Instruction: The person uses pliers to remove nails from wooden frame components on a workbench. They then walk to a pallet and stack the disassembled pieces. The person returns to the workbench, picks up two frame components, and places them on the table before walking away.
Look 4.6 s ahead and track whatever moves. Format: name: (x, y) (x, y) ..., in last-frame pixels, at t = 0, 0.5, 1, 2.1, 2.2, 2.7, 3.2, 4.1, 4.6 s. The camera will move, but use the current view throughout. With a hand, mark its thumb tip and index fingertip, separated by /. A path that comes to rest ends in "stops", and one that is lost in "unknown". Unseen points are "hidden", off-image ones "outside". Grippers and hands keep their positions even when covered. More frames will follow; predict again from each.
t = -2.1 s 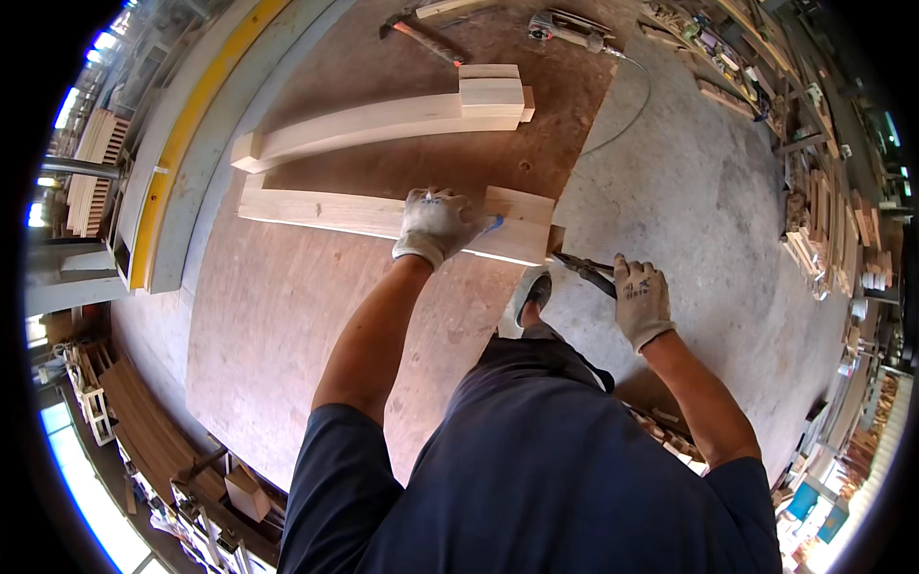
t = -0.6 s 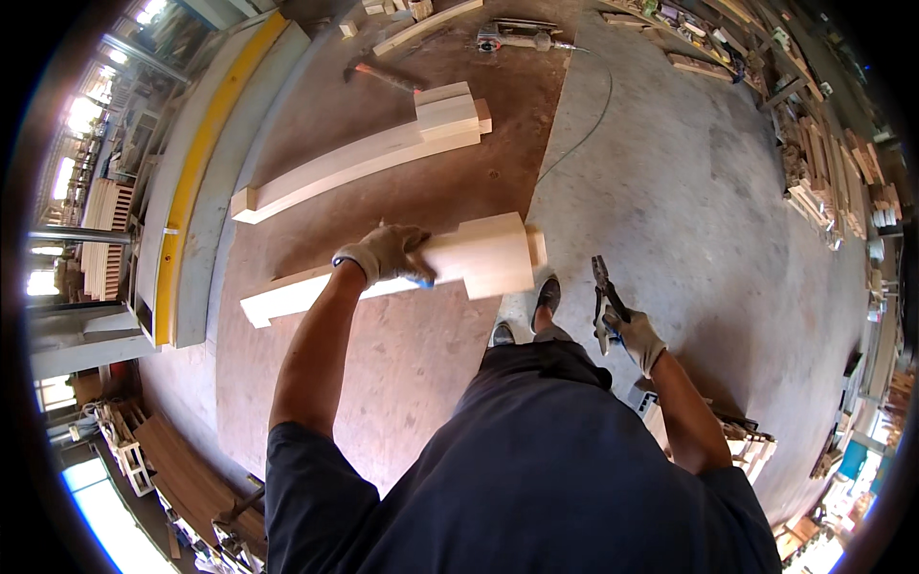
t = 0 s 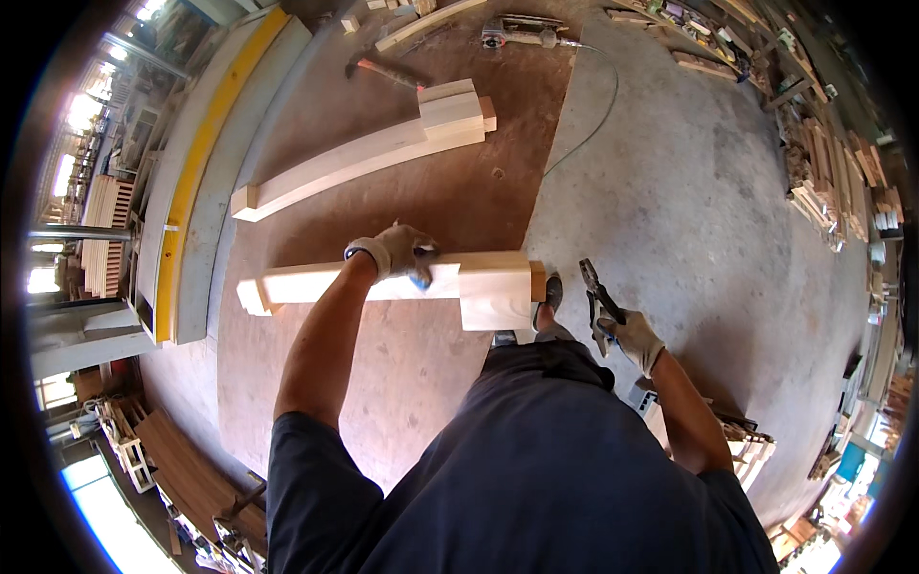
black locking pliers: (600, 297) (571, 307) (581, 273) (576, 278) (574, 286) (580, 287) (578, 288) (574, 304) (584, 298)
curved wooden leg with block end: (391, 281) (392, 282) (394, 254) stops
left hand: (428, 286)/(435, 249) (432, 287)/(441, 255) (436, 261)/(444, 232) (441, 270)/(446, 236) stops
right hand: (602, 321)/(602, 329) (577, 330)/(581, 334) (597, 294)/(601, 275) (585, 301)/(594, 306) (576, 308)/(577, 315) (585, 312)/(588, 300) (607, 295)/(606, 266) (577, 324)/(573, 331) (585, 317)/(577, 326)

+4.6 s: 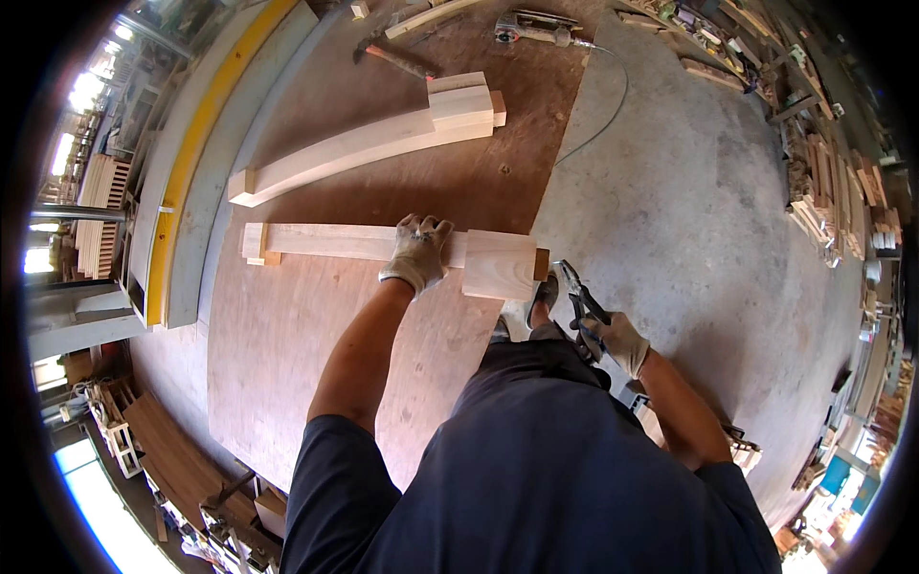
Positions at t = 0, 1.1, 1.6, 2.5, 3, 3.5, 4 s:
black locking pliers: (584, 300) (596, 275) (576, 295) (596, 283) (594, 304) (599, 296) (591, 375)
right hand: (585, 320)/(577, 328) (600, 298)/(610, 298) (581, 313)/(594, 314) (594, 304)/(601, 299) (595, 329)/(597, 336) (592, 315)/(593, 316) (585, 394)/(582, 398)

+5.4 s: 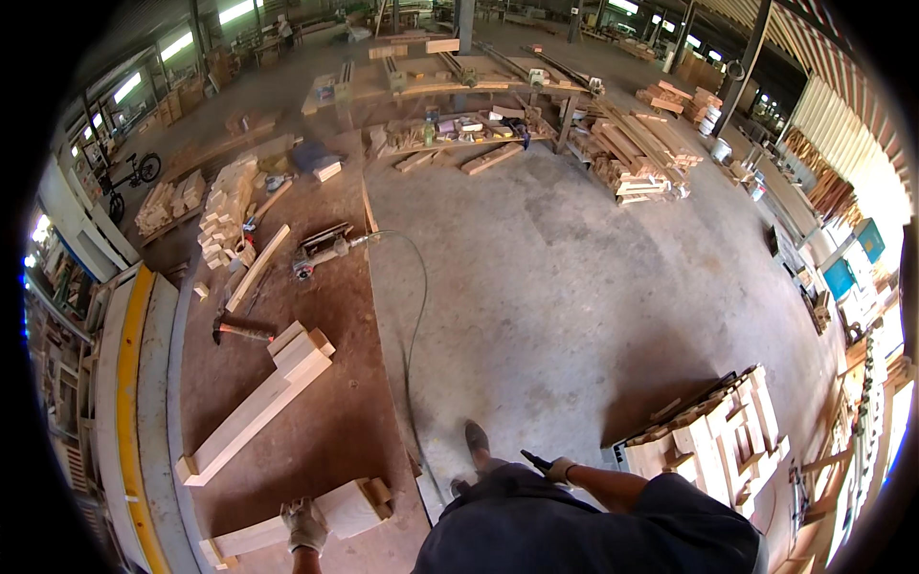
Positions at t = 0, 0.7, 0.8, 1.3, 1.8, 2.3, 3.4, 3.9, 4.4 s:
black locking pliers: (538, 462) (542, 461) (542, 461) (553, 466) (553, 469) (550, 470) (556, 462) (506, 430) (459, 424)
curved wooden leg with block end: (294, 527) outside outside (292, 568) stops
curved wooden leg with block end: (256, 409) (256, 409) (256, 409) (256, 409) (259, 411) (273, 434) (311, 476) (310, 480) (297, 455)
left hand: (323, 520)/(309, 500) outside/(308, 561) (310, 558)/(305, 550) (294, 422)/(266, 397) (300, 405)/(276, 375) (322, 431)/(297, 400) (375, 477)/(350, 442) (372, 484)/(352, 448) (361, 453)/(328, 417)
right hand: (536, 475)/(549, 473) (544, 471)/(554, 471) (544, 472)/(552, 472) (554, 479)/(563, 476) (554, 484)/(563, 482) (550, 483)/(560, 483) (558, 476)/(566, 477) (516, 448)/(522, 444) (474, 441)/(470, 429)

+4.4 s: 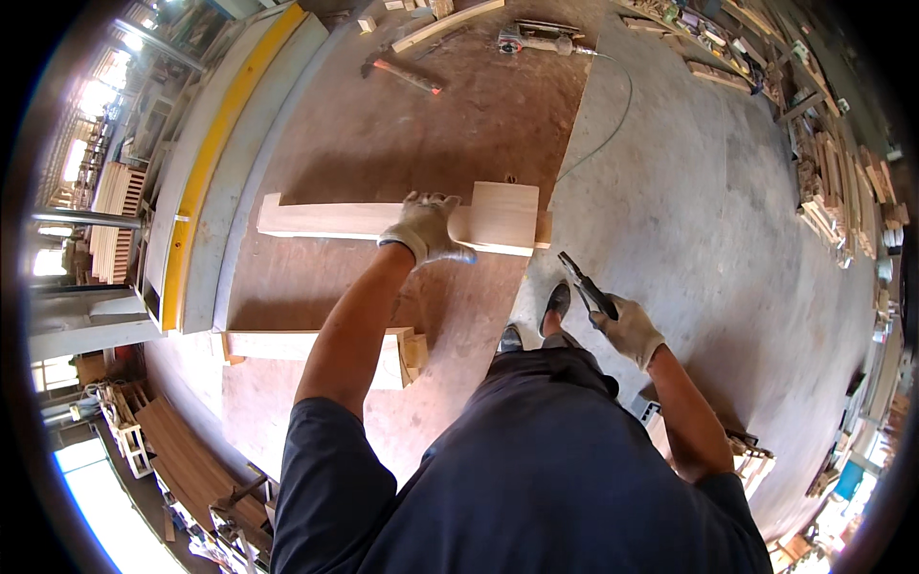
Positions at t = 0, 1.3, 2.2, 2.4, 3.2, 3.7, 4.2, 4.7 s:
black locking pliers: (590, 288) (585, 270) (597, 287) (595, 279) (590, 255) (579, 270) (601, 285) (588, 282)
curved wooden leg with block end: (401, 222) (401, 231) (403, 230) (400, 231) (401, 232) (402, 232) (402, 237) (398, 258)
left hand: (471, 254)/(457, 198) (465, 262)/(463, 217) (463, 261)/(464, 217) (462, 260)/(462, 216) (464, 261)/(463, 218) (462, 262)/(464, 222) (461, 257)/(461, 224) (448, 273)/(455, 248)
right hand: (594, 316)/(594, 300) (605, 285)/(615, 273) (590, 304)/(584, 311) (597, 302)/(601, 303) (615, 273)/(620, 265) (575, 291)/(575, 297) (598, 307)/(603, 315) (591, 306)/(596, 302)

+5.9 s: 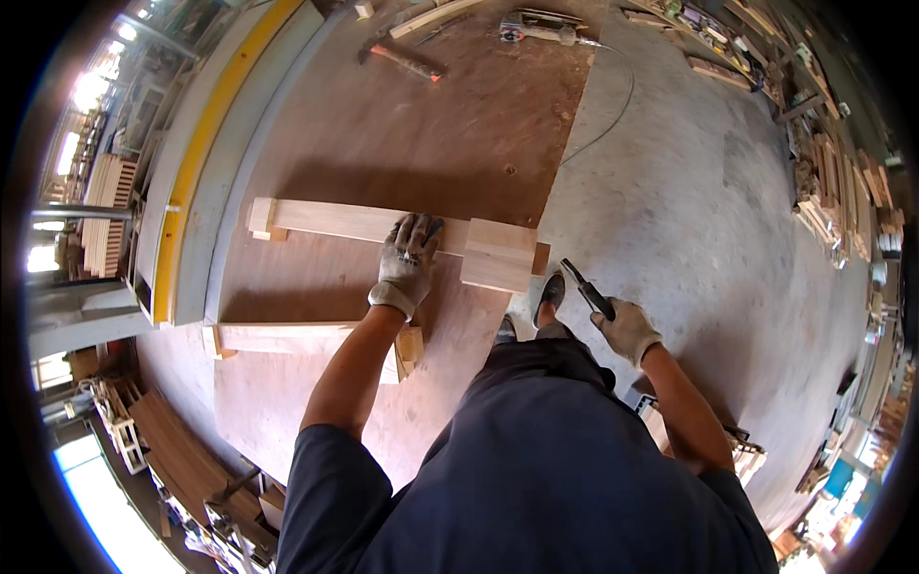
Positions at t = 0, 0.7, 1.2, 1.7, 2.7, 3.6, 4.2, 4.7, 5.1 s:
black locking pliers: (590, 293) (578, 284) (577, 280) (579, 289) (591, 264) (578, 260) (579, 258) (578, 271) (570, 284)
left hand: (434, 258)/(438, 224) (455, 255)/(451, 210) (456, 255)/(453, 211) (455, 256)/(453, 212) (455, 255)/(453, 211) (453, 254)/(453, 212) (454, 254)/(454, 211) (455, 255)/(452, 212) (453, 261)/(451, 215)
right hand: (593, 315)/(602, 310) (599, 299)/(606, 289) (606, 291)/(611, 274) (588, 306)/(602, 302) (606, 285)/(611, 262) (611, 273)/(608, 242) (611, 272)/(611, 267) (589, 289)/(601, 282) (570, 302)/(567, 307)

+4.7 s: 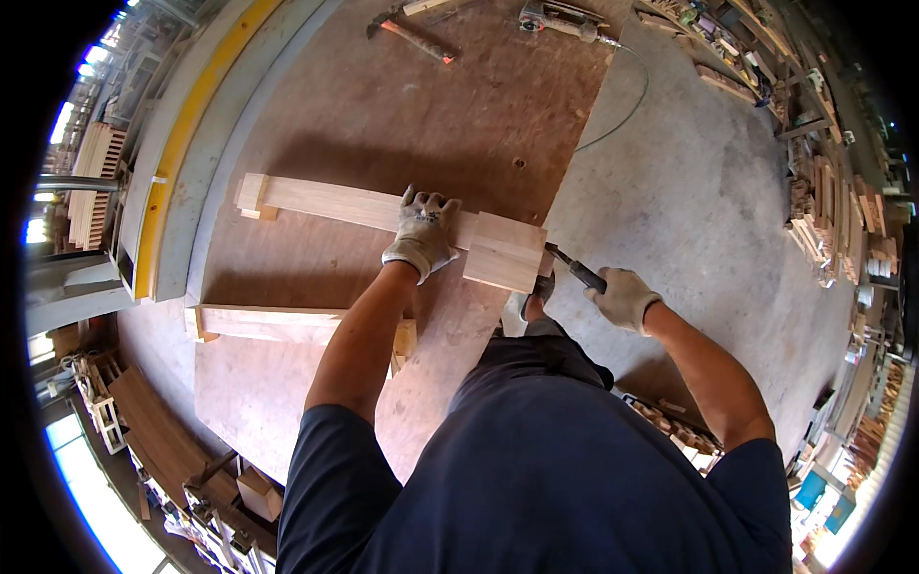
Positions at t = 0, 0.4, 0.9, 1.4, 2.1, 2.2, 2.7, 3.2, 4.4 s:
black locking pliers: (582, 273) (571, 285) (620, 318) (617, 382) (604, 353) (603, 351) (604, 360) (609, 356) (596, 292)
curved wooden leg with block end: (395, 214) (393, 217) (399, 228) (397, 246) (453, 102) (408, 85) (364, 196) (385, 225) (393, 212)
left hand: (455, 245)/(456, 200) (453, 251)/(455, 203) (455, 259)/(457, 212) (405, 244)/(404, 219) (451, 169)/(408, 127) (435, 135)/(396, 100) (324, 162)/(338, 160) (358, 206)/(373, 202) (475, 225)/(458, 204)
right hand: (591, 292)/(602, 286) (569, 303)/(565, 307) (612, 334)/(612, 342) (608, 391)/(614, 397) (596, 368)/(604, 372) (595, 366)/(602, 370) (595, 376)/(601, 382) (601, 372)/(609, 377) (597, 317)/(597, 321)

